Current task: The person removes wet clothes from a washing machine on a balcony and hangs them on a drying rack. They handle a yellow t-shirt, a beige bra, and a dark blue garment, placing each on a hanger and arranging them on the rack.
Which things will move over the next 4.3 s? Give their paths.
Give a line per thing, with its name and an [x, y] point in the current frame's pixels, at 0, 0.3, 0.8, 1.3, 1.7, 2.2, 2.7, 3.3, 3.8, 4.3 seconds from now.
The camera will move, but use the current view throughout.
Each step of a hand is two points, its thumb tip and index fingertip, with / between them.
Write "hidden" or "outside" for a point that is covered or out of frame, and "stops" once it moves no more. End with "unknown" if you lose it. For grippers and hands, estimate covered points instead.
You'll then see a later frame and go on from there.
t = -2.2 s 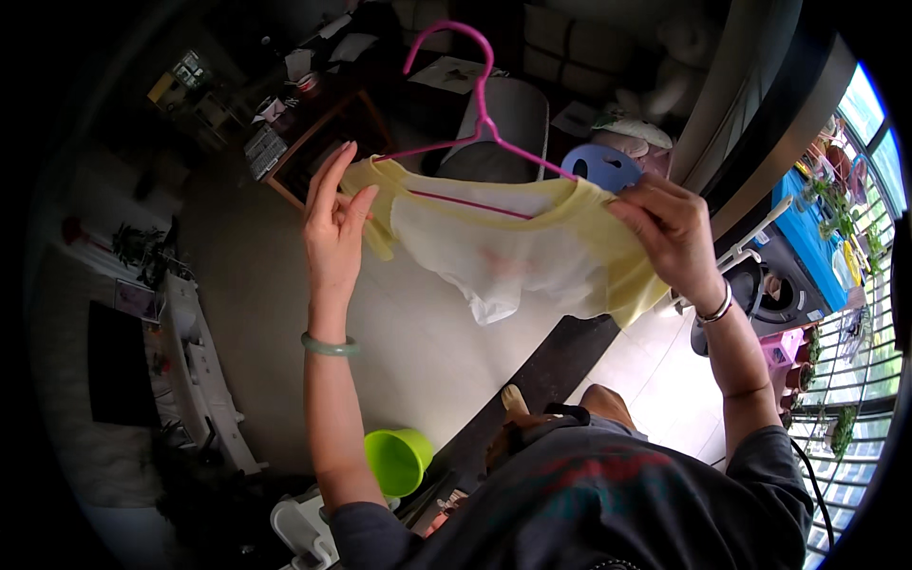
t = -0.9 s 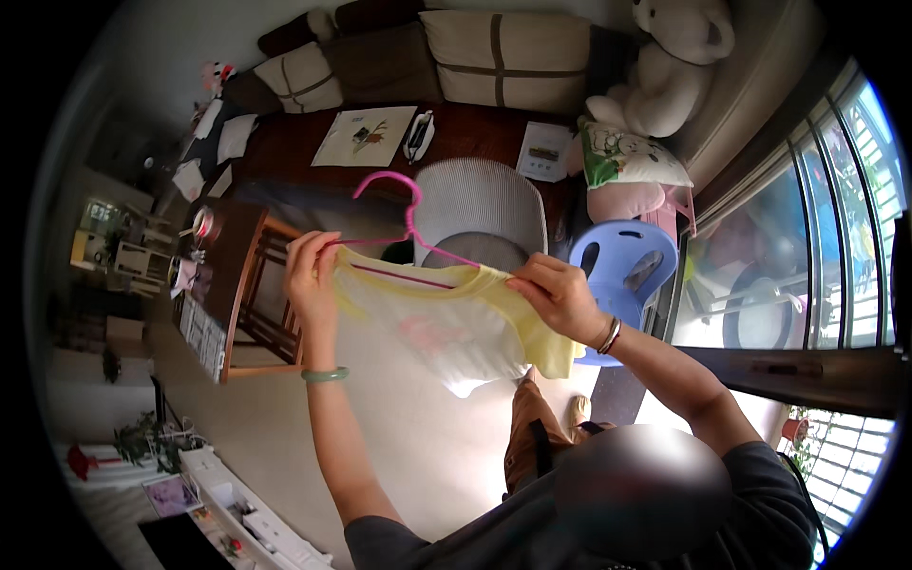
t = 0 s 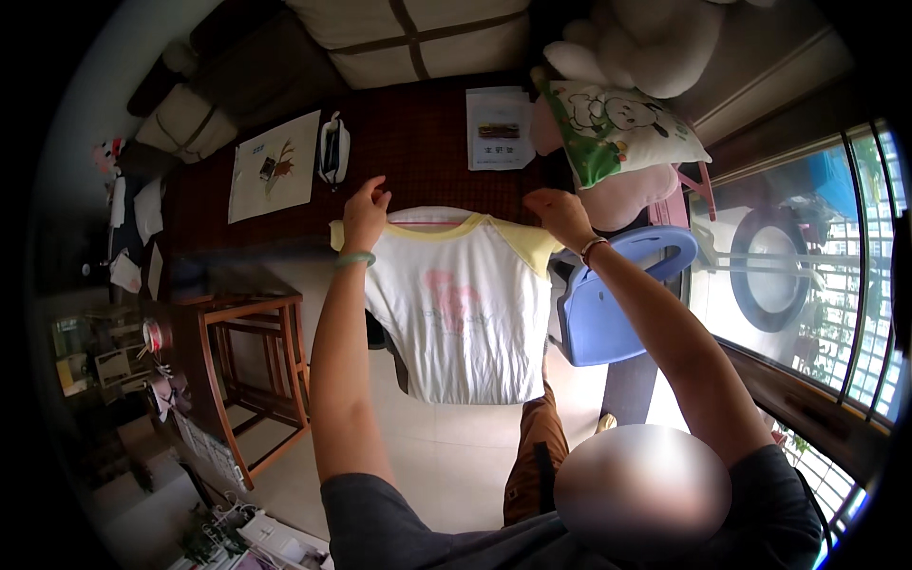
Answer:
pink hanger: [428, 217] [456, 219] hidden hidden hidden hidden hidden hidden hidden hidden
beige bra: hidden hidden hidden [794, 205] [794, 205] [794, 205] [794, 205] [796, 212] [836, 277] [884, 297]
left hand: [385, 191]/[382, 181] [398, 217]/[414, 200] [661, 469]/[689, 428] [766, 478]/[776, 471] [803, 419]/[809, 414] [833, 325]/[834, 321] [817, 259]/[814, 253] [801, 247]/[797, 241] [826, 261]/[823, 267] [888, 293]/[884, 290]
right hand: [528, 200]/[528, 199] [614, 209]/[576, 212] [761, 444]/[737, 424] [780, 495]/[783, 479] [815, 439]/[816, 423] [846, 343]/[842, 331] [819, 250]/[812, 241] [799, 209]/[795, 205] [847, 274]/[843, 265] [875, 320]/[876, 310]

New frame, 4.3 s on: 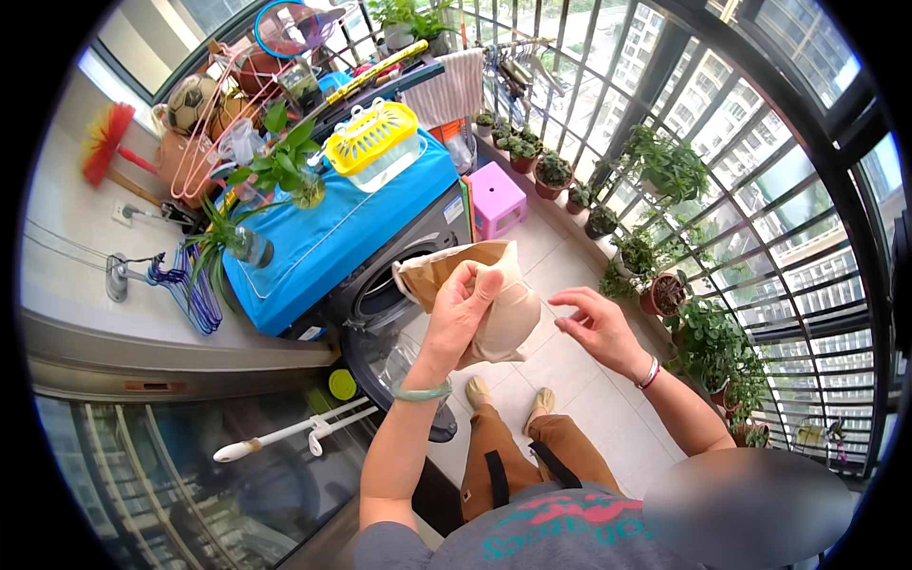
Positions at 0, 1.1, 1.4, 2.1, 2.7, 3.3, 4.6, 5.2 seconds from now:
beige bra: [492, 299] hidden hidden hidden hidden hidden [842, 245] [800, 251]
wooden clip hanger: hidden hidden hidden hidden hidden hidden [843, 268] [821, 283]

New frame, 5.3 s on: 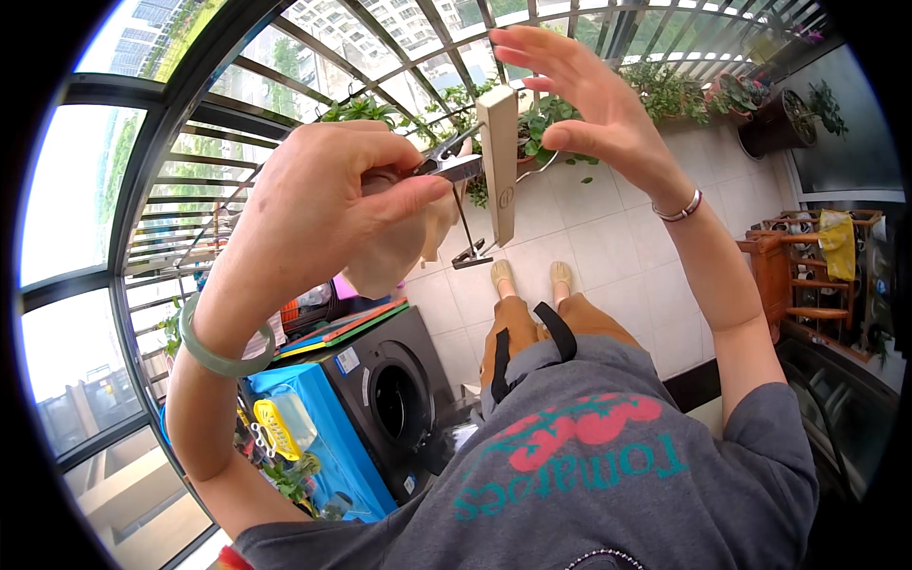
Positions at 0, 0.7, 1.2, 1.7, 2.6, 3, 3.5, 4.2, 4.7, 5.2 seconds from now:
beige bra: [403, 239] [415, 212] [463, 223] [490, 235] [448, 264] [408, 238] [453, 250] [457, 248] [462, 275] [418, 331]
wooden clip hanger: [499, 171] [570, 142] [517, 74] [513, 97] [470, 130] [461, 73] [504, 95] [431, 71] [422, 147] [388, 230]
left hand: [420, 191]/[393, 177] [373, 190]/[417, 126] [363, 202]/[477, 115] [392, 220]/[517, 118] [408, 160]/[389, 213] [372, 115]/[399, 159] [409, 132]/[429, 163] [363, 117]/[394, 116] [236, 337]/[311, 220] [238, 345]/[305, 259]
right hand: [542, 145]/[515, 45] [524, 194]/[512, 148] [486, 141]/[473, 105] [484, 176]/[483, 132] [521, 197]/[524, 161] [451, 184]/[435, 155] [507, 241]/[502, 227] [530, 287]/[531, 259] [616, 165]/[576, 172] [549, 197]/[524, 234]

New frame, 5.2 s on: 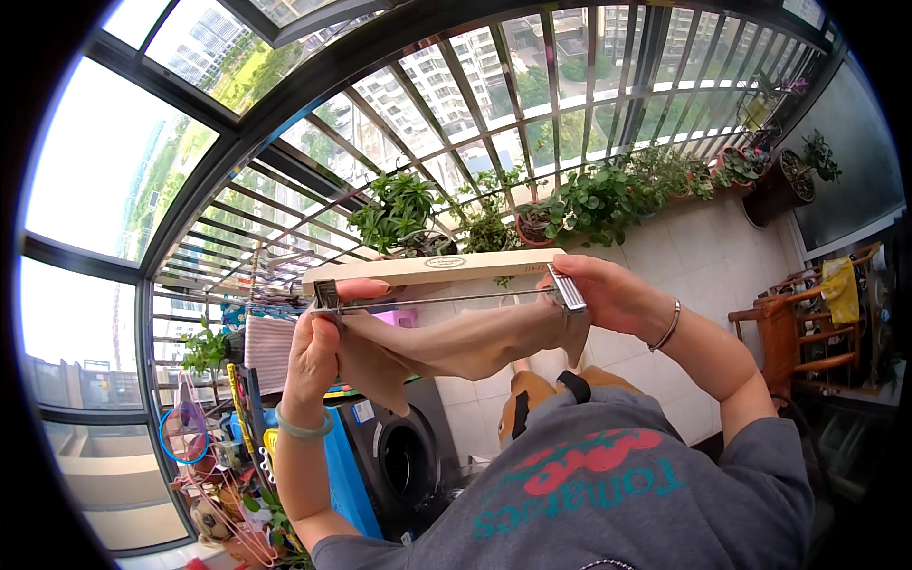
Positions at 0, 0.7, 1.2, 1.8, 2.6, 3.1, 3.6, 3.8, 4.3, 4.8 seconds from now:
beige bra: [456, 345] [517, 273] [516, 310] [493, 336] [506, 323] [499, 310] [452, 177] [403, 88] hidden hidden
wooden clip hanger: [442, 268] [473, 226] [469, 256] [483, 272] [486, 275] [478, 261] [341, 39] outside hidden hidden
left hand: [318, 326]/[373, 284] [505, 287]/[506, 263] [540, 282]/[533, 274] [564, 318]/[550, 318] [557, 310]/[554, 313] [537, 289]/[548, 287] [434, 72]/[480, 35] outside unknown
right hand: [557, 255]/[539, 284] [550, 251]/[543, 253] [553, 269]/[547, 272] [559, 256]/[553, 270] [560, 264]/[554, 279] [559, 277]/[551, 274] outside/[557, 49] unknown

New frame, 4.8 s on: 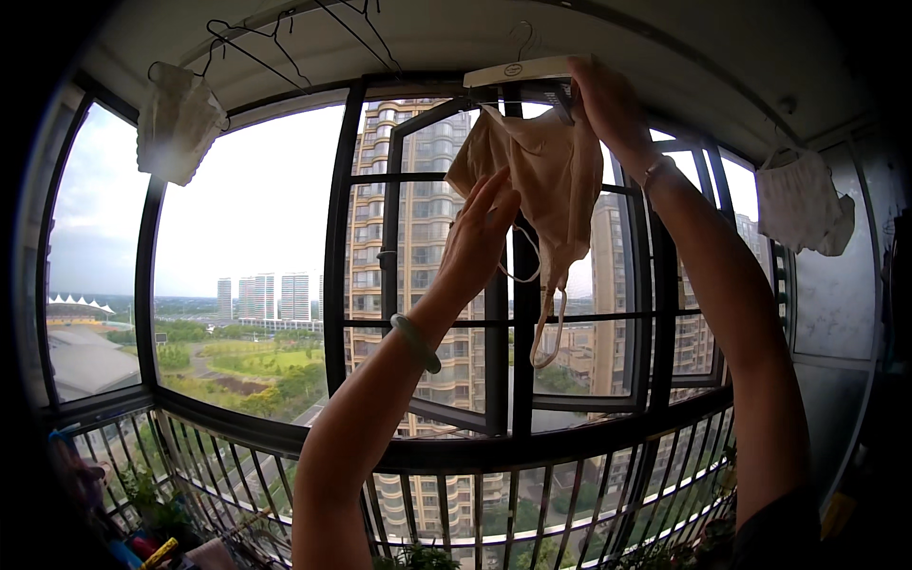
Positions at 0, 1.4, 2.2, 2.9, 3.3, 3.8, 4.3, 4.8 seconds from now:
beige bra: [539, 171] [419, 113] hidden hidden hidden hidden hidden hidden
left hand: [520, 201]/[514, 173] [435, 212]/[440, 195] unknown
right hand: [576, 67]/[576, 92] [601, 70]/[570, 73] outside unknown

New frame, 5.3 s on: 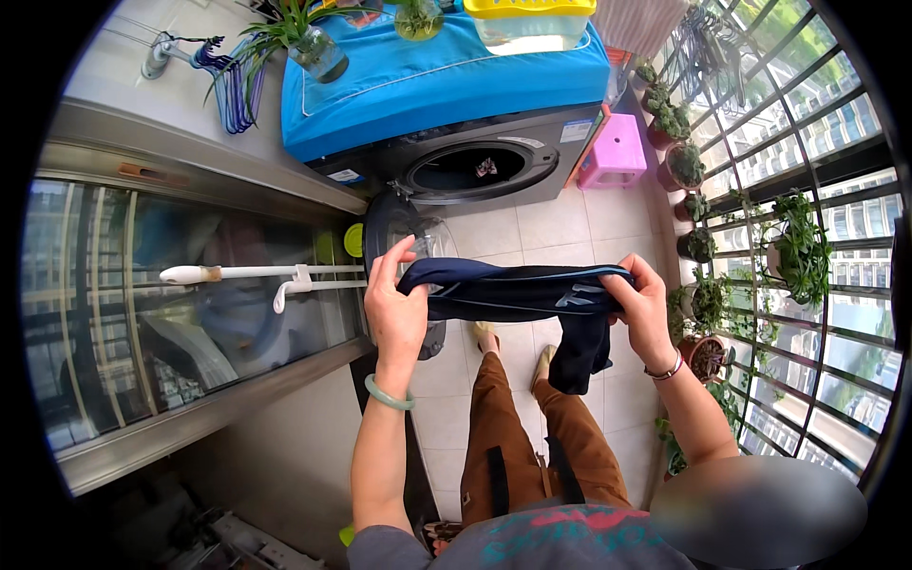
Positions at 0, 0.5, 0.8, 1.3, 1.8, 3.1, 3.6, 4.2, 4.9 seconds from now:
dark blue garment: [520, 292] [561, 313] [589, 401] [446, 541] [586, 544] [724, 186] [715, 134] [697, 70] [687, 62]
left hand: [419, 285]/[414, 240] [497, 255]/[541, 218] [574, 347]/[678, 276] unknown
right hand: [606, 272]/[615, 282] [640, 294]/[653, 283] [677, 313]/[645, 197] [641, 441]/[650, 390] [758, 423]/[795, 348] [787, 210]/[790, 198] [732, 133]/[727, 131] [675, 41]/[668, 46] [667, 45]/[671, 52]

